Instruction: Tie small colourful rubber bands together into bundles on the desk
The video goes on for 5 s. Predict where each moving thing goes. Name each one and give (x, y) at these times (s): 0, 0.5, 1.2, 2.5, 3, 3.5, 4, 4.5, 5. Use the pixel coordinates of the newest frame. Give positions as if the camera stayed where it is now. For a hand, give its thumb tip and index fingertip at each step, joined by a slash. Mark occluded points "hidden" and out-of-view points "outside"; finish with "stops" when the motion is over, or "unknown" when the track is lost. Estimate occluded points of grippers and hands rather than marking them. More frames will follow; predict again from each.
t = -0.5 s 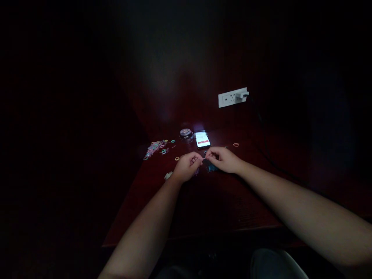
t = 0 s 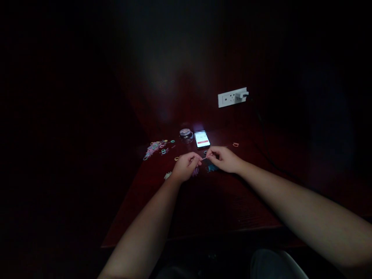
pinkish-purple rubber band: (204, 159) (204, 159) (203, 159) (222, 141) (232, 155) (231, 157) (231, 158) stops
left hand: (200, 157)/(203, 160) (202, 161)/(202, 162) (200, 161)/(200, 161) (196, 158)/(193, 160) (203, 162)/(202, 161) (233, 180)/(230, 162) (234, 183)/(231, 164) (222, 174)/(223, 161) (216, 170)/(218, 159)
right hand: (208, 158)/(208, 160) (209, 159)/(208, 160) (207, 159)/(208, 161) (228, 144)/(228, 145) (236, 157)/(238, 157) (234, 159)/(237, 159) (235, 154)/(233, 156) (235, 158)/(230, 159) (236, 165)/(235, 163)

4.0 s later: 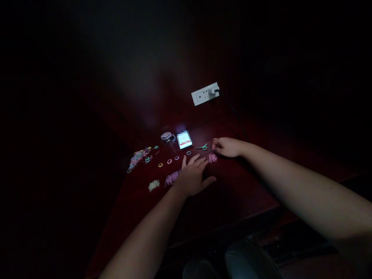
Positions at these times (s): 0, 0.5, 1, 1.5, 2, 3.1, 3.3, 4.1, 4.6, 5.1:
pinkish-purple rubber band: (212, 155) (213, 156) (214, 157) (213, 156) (214, 156) (212, 152) (210, 151) (202, 139) (201, 140) (207, 135)
left hand: (216, 179)/(211, 161) (203, 173)/(204, 160) (198, 170)/(198, 159) (210, 176)/(210, 161) (211, 176)/(210, 161) (210, 174)/(210, 160) (212, 175)/(212, 160) (213, 176)/(213, 159) (213, 174)/(213, 156) (207, 170)/(207, 161)
right hand: (216, 150)/(213, 152) (216, 154)/(212, 155) (217, 160)/(216, 159) (217, 159)/(217, 160) (217, 157)/(218, 157) (213, 152)/(215, 152) (211, 151)/(212, 150) (209, 143)/(208, 144) (208, 146)/(207, 146) (213, 139)/(213, 139)

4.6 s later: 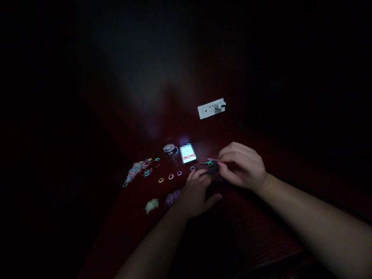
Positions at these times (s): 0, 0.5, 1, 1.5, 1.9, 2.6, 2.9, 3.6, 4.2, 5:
pinkish-purple rubber band: (213, 160) (217, 153) (217, 160) (217, 159) (217, 159) (208, 174) (206, 179) (170, 198) hidden hidden
left hand: (222, 198)/(221, 176) (215, 191)/(215, 181) (221, 198)/(223, 187) (220, 194)/(221, 187) (220, 194)/(222, 184) (206, 178)/(208, 173) (205, 181)/(206, 180) (166, 195)/(164, 199) (144, 187)/(146, 183) (142, 178)/(142, 178)
right hand: (220, 166)/(220, 167) (223, 157)/(224, 158) (223, 161)/(223, 161) (224, 160)/(223, 160) (223, 159)/(223, 159) (213, 177)/(212, 176) (207, 180)/(208, 179) (217, 165)/(218, 164) (215, 162)/(217, 164) (215, 160)/(218, 161)

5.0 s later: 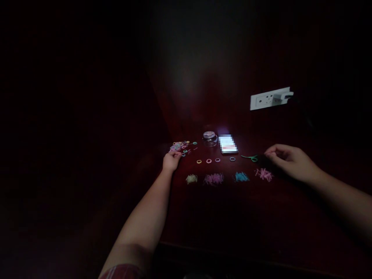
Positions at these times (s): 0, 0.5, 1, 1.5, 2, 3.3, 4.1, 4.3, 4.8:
purple rubber band: hidden hidden (185, 152) (227, 155) (226, 160) (225, 166) stops
left hand: (181, 155)/(181, 155) (178, 154)/(178, 154) (184, 152)/(184, 152) (224, 155)/(226, 155) (223, 164)/(224, 158) (221, 167)/(221, 169) stops
right hand: (265, 154)/(267, 157) (262, 161)/(262, 162) (256, 161)/(255, 162) (230, 162)/(228, 160) (231, 162)/(229, 166) (228, 170)/(227, 168) (229, 168)/(229, 170) stops

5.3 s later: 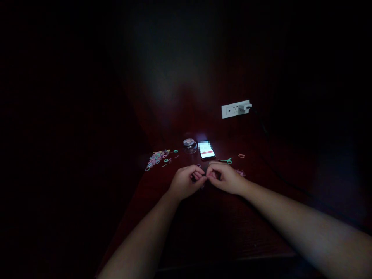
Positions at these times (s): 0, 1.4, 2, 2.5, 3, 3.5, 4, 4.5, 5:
purple rubber band: (206, 177) (205, 176) (205, 174) (205, 175) (205, 174) (205, 176) (204, 175) (204, 173) (197, 180)
left hand: (206, 179)/(204, 175) (200, 177)/(201, 178) (201, 177)/(201, 177) (202, 177)/(203, 177) (201, 177)/(202, 176) (202, 176)/(202, 177) (201, 176)/(202, 178) (201, 174)/(201, 176) (196, 179)/(198, 180)

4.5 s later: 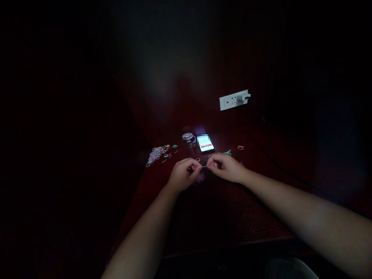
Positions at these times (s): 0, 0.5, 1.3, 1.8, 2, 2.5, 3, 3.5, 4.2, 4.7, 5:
purple rubber band: (204, 167) (197, 173) hidden hidden hidden hidden hidden hidden hidden hidden hidden
left hand: (200, 168)/(201, 169) (196, 172)/(198, 173) (161, 164)/(160, 159) unknown
right hand: (208, 168)/(209, 170) (209, 165)/(210, 165) (217, 153)/(216, 155) (215, 156)/(216, 157) (211, 160)/(211, 160) (210, 161)/(209, 163) (212, 159)/(212, 156) (209, 163)/(209, 164) (210, 165)/(211, 166) (210, 168)/(210, 167) (209, 168)/(209, 169)

